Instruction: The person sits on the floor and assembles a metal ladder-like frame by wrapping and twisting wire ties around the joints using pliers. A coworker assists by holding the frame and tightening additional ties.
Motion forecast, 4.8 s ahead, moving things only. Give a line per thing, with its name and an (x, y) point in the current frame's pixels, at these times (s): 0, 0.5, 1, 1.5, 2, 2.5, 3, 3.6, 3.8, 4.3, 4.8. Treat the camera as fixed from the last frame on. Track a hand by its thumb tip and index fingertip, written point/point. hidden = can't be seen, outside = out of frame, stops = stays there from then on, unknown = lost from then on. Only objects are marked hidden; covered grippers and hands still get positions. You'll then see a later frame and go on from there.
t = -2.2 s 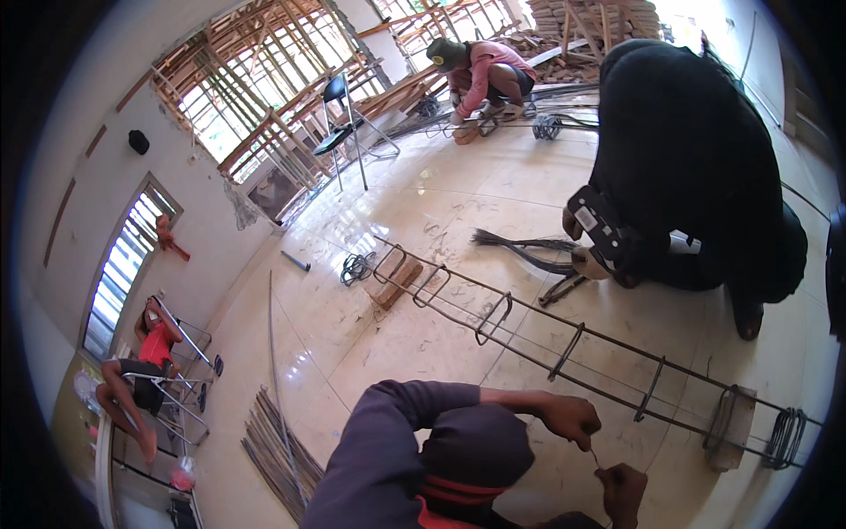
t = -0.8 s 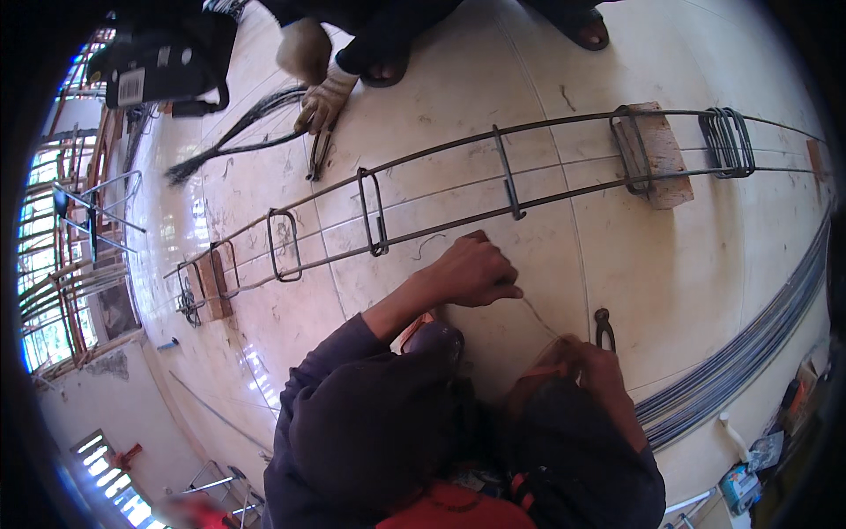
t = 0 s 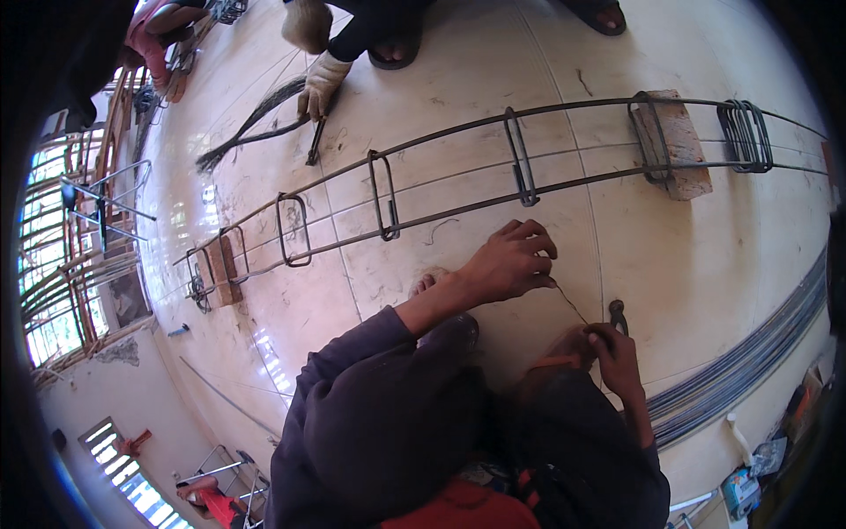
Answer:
thin tie wire: (570, 303) (569, 287) (546, 269) (528, 223) (531, 221) (531, 219) (545, 178) (534, 173) (536, 166) (529, 184) (532, 192)
left hand: (550, 289)/(539, 276) (562, 262)/(557, 232) (531, 239)/(518, 223) (518, 218)/(501, 199) (530, 196)/(509, 198) (529, 192)/(515, 191) stops
right hand: (594, 336)/(588, 327) (587, 327)/(579, 320) (568, 307)/(564, 294) (546, 264)/(541, 253) (539, 251)/(535, 241) (542, 250)/(540, 245) (558, 167)/(561, 162) (536, 160)/(537, 153) (550, 185)/(539, 162) (553, 207)/(540, 187) (546, 204)/(535, 181)

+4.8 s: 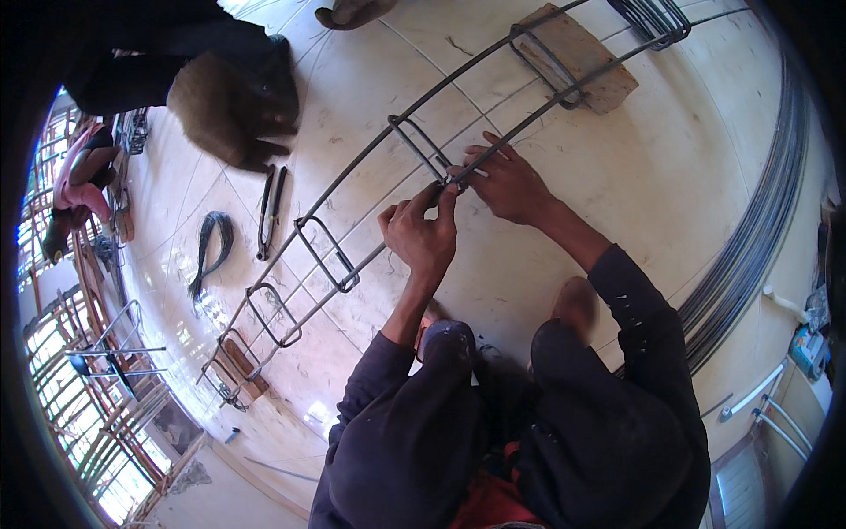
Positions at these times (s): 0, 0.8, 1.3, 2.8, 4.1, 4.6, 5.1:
thin tie wire: (456, 181) (462, 189) (457, 198) (473, 210) (470, 194) (492, 204) (481, 194)
dark long-handled pincer pliers: (606, 279) (606, 279) (606, 279) (606, 279) (606, 279) (613, 270) (621, 271)
left hand: (451, 188)/(437, 188) (454, 186)/(439, 184) (455, 198)/(443, 184) (455, 203)/(455, 194) (415, 143)/(413, 140) (458, 218)/(491, 207) (465, 202)/(497, 196)
right hand: (477, 184)/(455, 168) (472, 194)/(473, 199) (468, 224)/(472, 223) (465, 209)/(468, 200) (470, 194)/(454, 210) (613, 291)/(632, 267) (621, 304)/(627, 284)

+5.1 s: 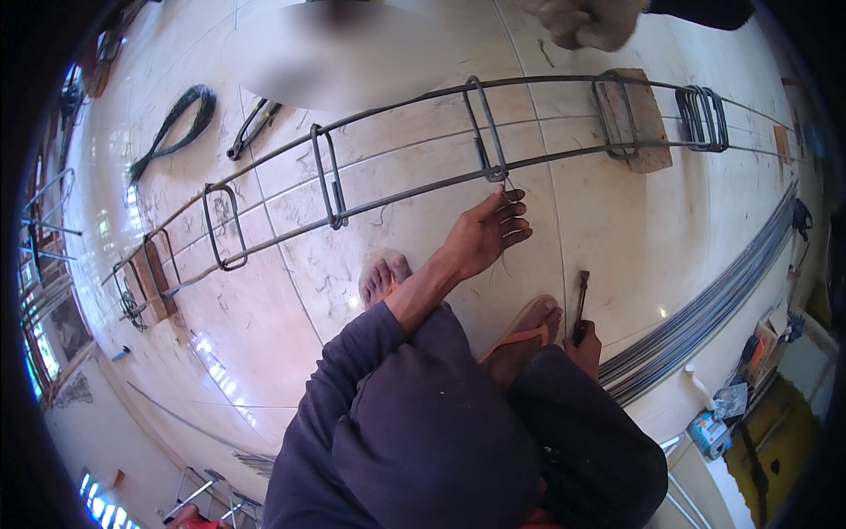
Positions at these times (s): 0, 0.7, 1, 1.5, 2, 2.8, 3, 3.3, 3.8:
thin tie wire: (509, 188) (525, 192) (531, 191) (529, 193) (528, 192) (500, 210) (495, 223) (494, 216) (552, 197)
dark long-handled pincer pliers: (580, 307) (566, 217) (560, 216) (557, 210) (552, 214) (540, 217) (539, 223) (533, 224) (533, 246)
left hand: (495, 188)/(522, 196) (516, 186)/(516, 203) (522, 187)/(521, 202) (520, 189)/(521, 205) (515, 194)/(515, 209) (497, 80)/(491, 85) (490, 87)/(486, 89) (486, 89)/(484, 87) (502, 90)/(486, 73)
right hand: (569, 336)/(579, 320) (597, 265)/(587, 227) (588, 268)/(579, 222) (601, 279)/(589, 215) (587, 266)/(584, 247) (565, 270)/(564, 249) (549, 264)/(547, 254) (540, 261)/(532, 252) (543, 261)/(524, 271)

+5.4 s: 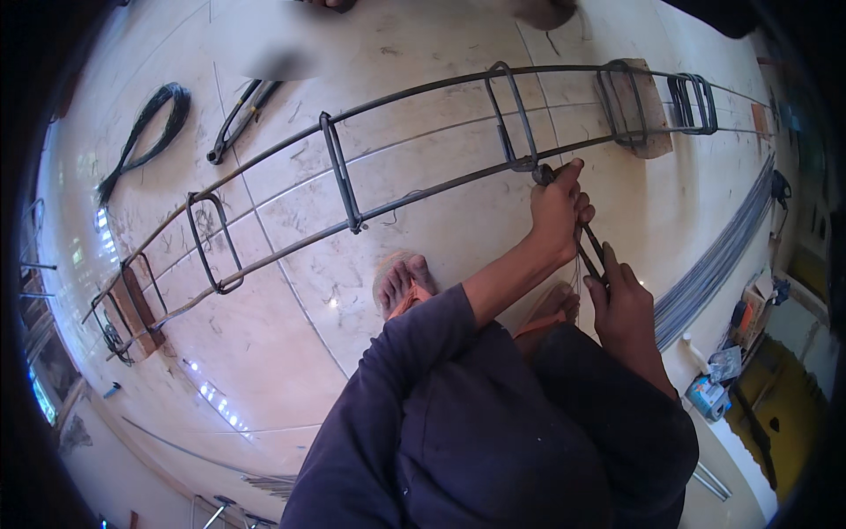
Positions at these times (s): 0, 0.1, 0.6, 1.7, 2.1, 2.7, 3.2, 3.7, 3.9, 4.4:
thin tie wire: (534, 169) (533, 168) (534, 166) (535, 170) (528, 168) (530, 172) (539, 201) (585, 222) (525, 165) (516, 164)
dark long-handled pincer pliers: (582, 231) (580, 231) (575, 221) (570, 228) (569, 224) (574, 217) (568, 219) (556, 229) (561, 238) (558, 241)
left hand: (576, 161)/(575, 175) (574, 161)/(571, 176) (569, 159)/(574, 175) (504, 158)/(519, 152) (503, 159)/(518, 153) (503, 159)/(519, 154) (504, 154)/(517, 151) (523, 177)/(551, 185) (550, 170)/(560, 188) (558, 181)/(544, 196)
right hand: (589, 283)/(607, 247) (587, 277)/(601, 247) (601, 264)/(590, 256) (600, 253)/(575, 283) (580, 289)/(595, 264) (599, 274)/(611, 238) (593, 273)/(583, 253) (585, 272)/(565, 281) (578, 274)/(564, 289) (559, 290)/(578, 265)

